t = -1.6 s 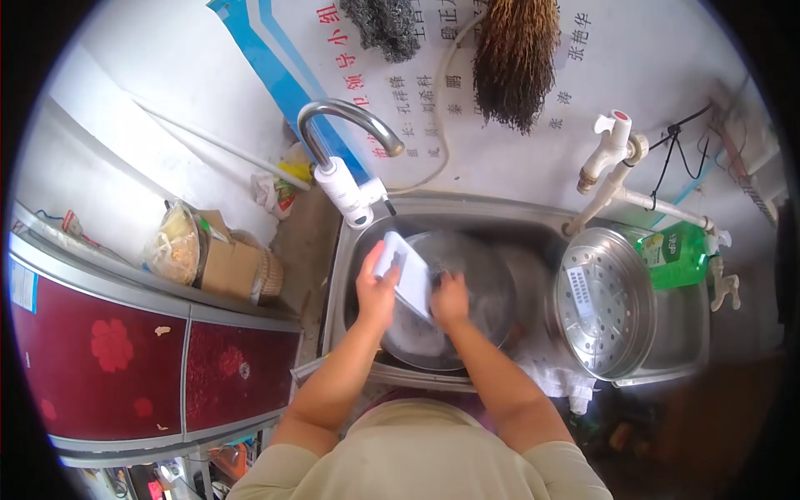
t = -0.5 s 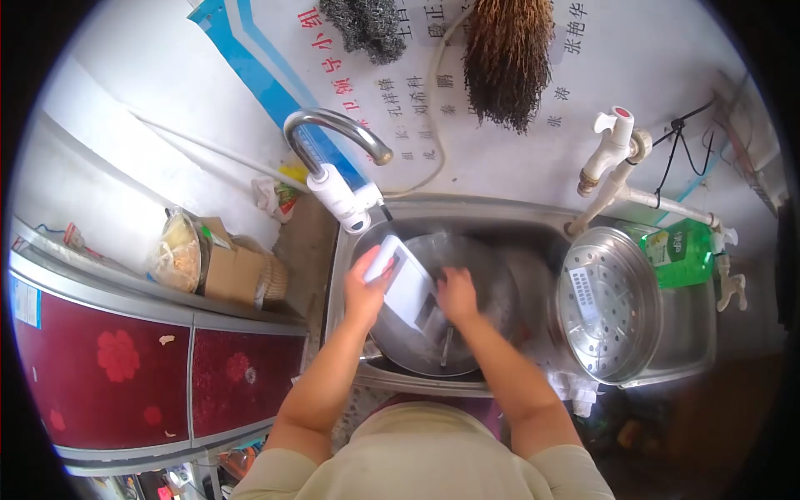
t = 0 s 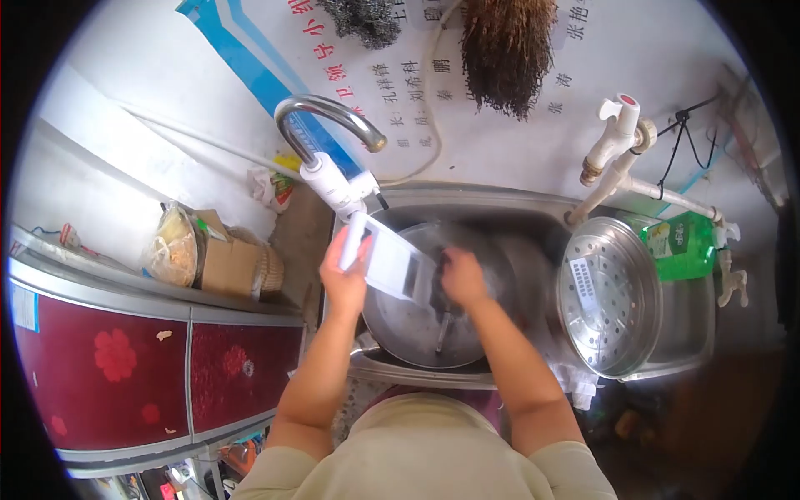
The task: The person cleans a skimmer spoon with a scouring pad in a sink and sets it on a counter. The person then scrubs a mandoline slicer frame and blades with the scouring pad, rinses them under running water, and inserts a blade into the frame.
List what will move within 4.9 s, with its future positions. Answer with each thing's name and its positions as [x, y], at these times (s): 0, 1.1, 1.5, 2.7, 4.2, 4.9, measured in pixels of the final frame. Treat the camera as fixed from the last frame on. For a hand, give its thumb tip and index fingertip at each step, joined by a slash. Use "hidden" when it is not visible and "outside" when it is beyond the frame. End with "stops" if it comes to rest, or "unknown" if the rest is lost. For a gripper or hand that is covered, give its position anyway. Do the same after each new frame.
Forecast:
white mandoline slicer frame: [390, 261] [382, 264] [385, 272] [383, 268] [382, 266] [385, 293]
steel wool scouring pad: [441, 265] [434, 283] [418, 295] [395, 276] [449, 280] [427, 267]
left hand: [364, 255]/[349, 228] [359, 263]/[351, 242] [362, 276]/[362, 252] [348, 255]/[360, 266] [344, 254]/[353, 253] [339, 304]/[367, 280]
right hand: [448, 267]/[445, 255] [437, 292]/[439, 277] [423, 297]/[423, 287] [393, 297]/[390, 276] [446, 288]/[448, 267] [434, 276]/[432, 261]

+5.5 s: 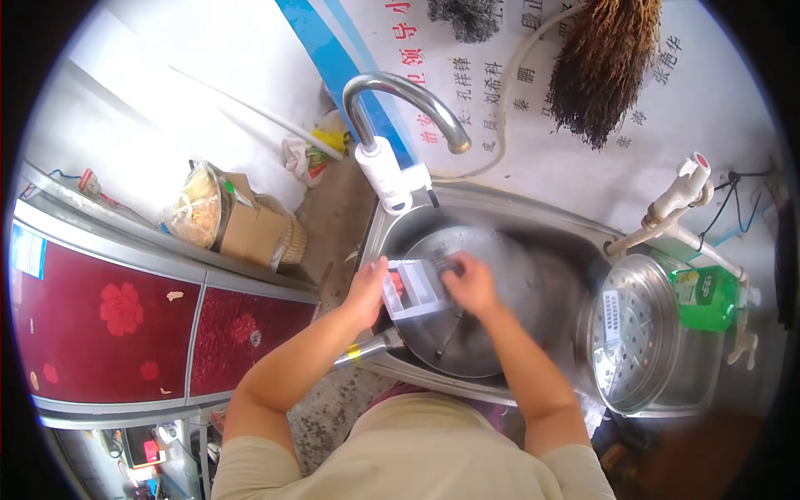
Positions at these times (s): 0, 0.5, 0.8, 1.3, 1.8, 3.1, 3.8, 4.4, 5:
white mandoline slicer frame: [416, 286] [430, 280] [437, 275] [463, 274] [457, 280] [442, 271] [438, 274] [441, 272] [434, 275]
steel wool scouring pad: [450, 265] [479, 260] [489, 287] [493, 292] [497, 297] [489, 300] [455, 265] [461, 266] [450, 287]
left hand: [386, 257]/[392, 264] [408, 252]/[409, 254] [404, 240]/[411, 243] [431, 242]/[438, 241] [437, 274]/[435, 247] [419, 261]/[418, 251] [423, 267]/[423, 257] [421, 268]/[422, 253] [418, 265]/[418, 253]
right hand: [448, 274]/[449, 261] [475, 261]/[486, 254] [488, 288]/[493, 277] [428, 310]/[424, 302] [497, 300]/[499, 292] [491, 302]/[491, 292] [452, 295]/[443, 279] [463, 284]/[458, 263] [457, 295]/[449, 276]

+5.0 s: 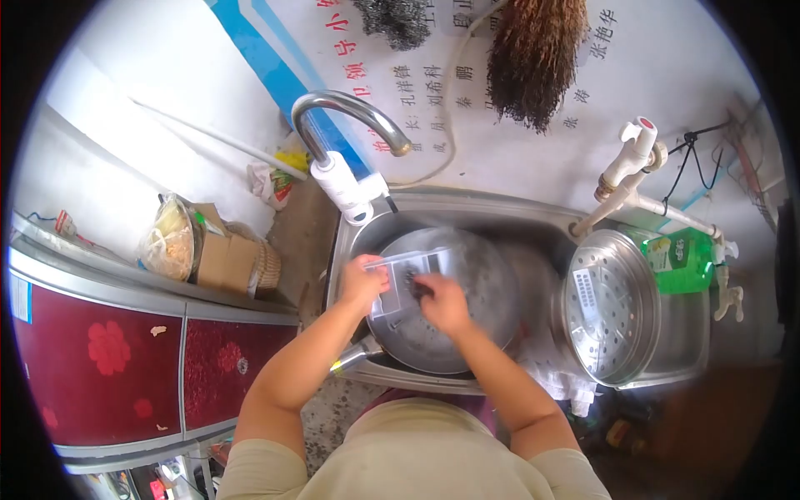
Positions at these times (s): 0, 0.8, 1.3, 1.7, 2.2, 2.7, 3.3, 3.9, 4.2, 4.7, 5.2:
white mandoline slicer frame: [402, 279] [426, 287] [415, 274] [423, 284] [406, 292] [395, 300] [412, 285] [406, 306] [401, 305] stops
steel wool scouring pad: [419, 287] [483, 279] [477, 292] [475, 317] [467, 304] [475, 265] [484, 261] [475, 266] [477, 263] [467, 266] [469, 287]
left hand: [386, 271]/[384, 259] [392, 287]/[394, 279] [377, 281]/[378, 269] [387, 323]/[418, 304] [372, 333]/[385, 330] [364, 342]/[377, 339] [417, 287]/[421, 245] [449, 282]/[428, 268] [440, 265]/[418, 263] [434, 259]/[414, 264] [423, 256]/[405, 264]
right hand: [427, 295]/[417, 278] [479, 287]/[483, 274] [475, 303]/[477, 291] [475, 328]/[482, 312] [466, 315]/[469, 303] [466, 277]/[470, 262] [476, 256]/[490, 257] [460, 262]/[468, 261] [473, 254]/[472, 252] [463, 258]/[464, 257] [459, 293]/[470, 279]

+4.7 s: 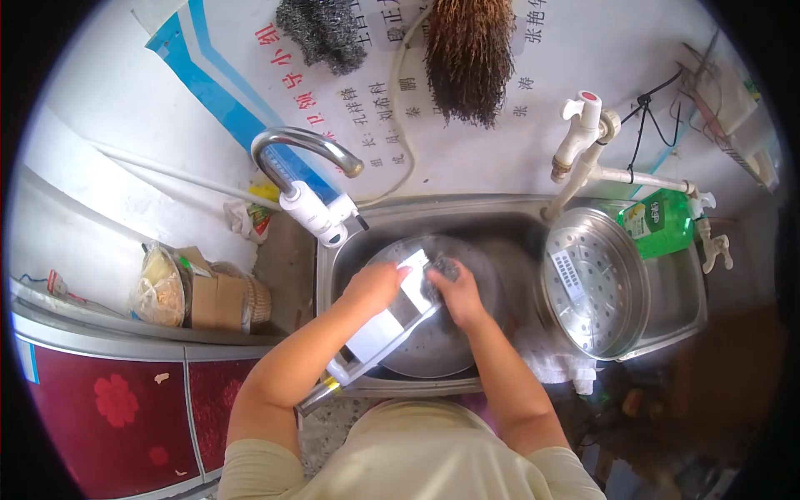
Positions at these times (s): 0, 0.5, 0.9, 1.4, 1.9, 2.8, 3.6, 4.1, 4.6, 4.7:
white mandoline slicer frame: [382, 319] [384, 315] [388, 317] [389, 320] [390, 304] [394, 302] [388, 302] stops
steel wool scouring pad: [444, 269] [453, 288] [442, 270] [446, 263] [453, 291] [449, 269] [447, 255] [443, 255] [456, 282] [448, 298]
right hand: [438, 262]/[439, 261] [444, 296]/[453, 281] [430, 276]/[436, 267] [428, 265]/[432, 261] [450, 302]/[455, 285] [436, 277]/[440, 264] [436, 255]/[437, 247] [429, 259]/[435, 248] [446, 282]/[461, 272] [438, 303]/[450, 291]

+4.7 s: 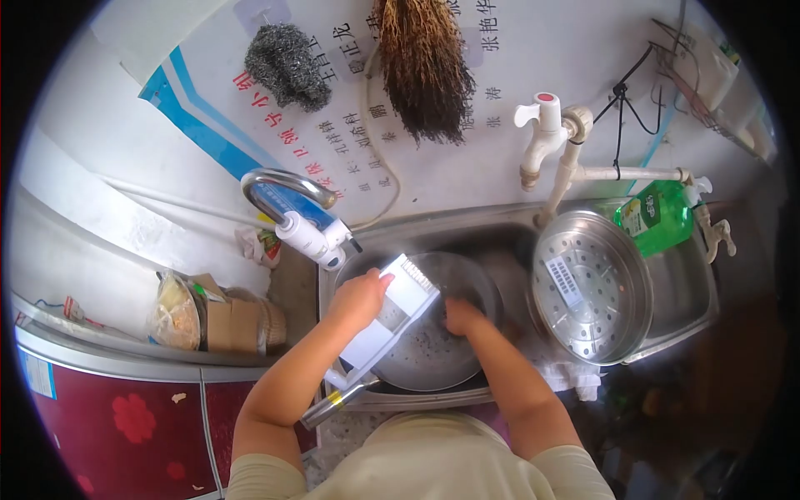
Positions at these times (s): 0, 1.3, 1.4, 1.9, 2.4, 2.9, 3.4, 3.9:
white mandoline slicer frame: [381, 321] [388, 322] [397, 323] [409, 336] [382, 332] [357, 346] [366, 346] [381, 333]
steel wool scouring pad: [448, 312] [441, 329] stops
white slicer blade insert: [562, 282] [565, 270] [571, 265] [462, 295] [417, 262] [350, 264] [366, 258] [386, 253]
left hand: [389, 277]/[373, 285] [394, 284]/[391, 288] [406, 287]/[405, 291] [420, 305]/[413, 299] [383, 299]/[382, 298] [342, 313]/[347, 312] [350, 313]/[353, 311] [365, 298]/[368, 294]
right hand: [439, 317]/[451, 306] [566, 285]/[570, 281] [571, 284]/[572, 278] [465, 302]/[468, 296] [434, 269]/[433, 254] [369, 268]/[357, 250] [376, 268]/[368, 255] [395, 261]/[388, 250]

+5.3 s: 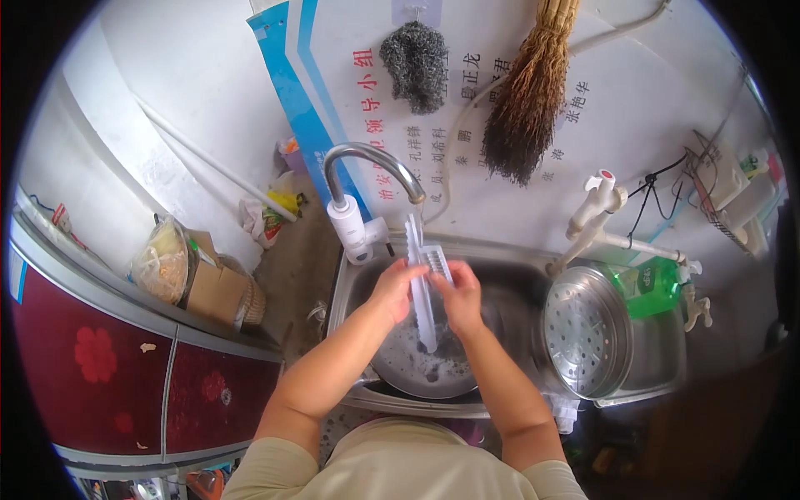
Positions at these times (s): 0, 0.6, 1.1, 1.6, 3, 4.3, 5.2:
white mandoline slicer frame: [420, 282] [422, 280] [424, 278] [414, 277] [424, 281] [406, 279] [438, 291]
right hand: [434, 275]/[439, 266] [432, 272]/[435, 264] [436, 269]/[438, 261] [439, 273]/[436, 262] [441, 278]/[443, 268] [427, 250]/[420, 258] [474, 272]/[460, 278]

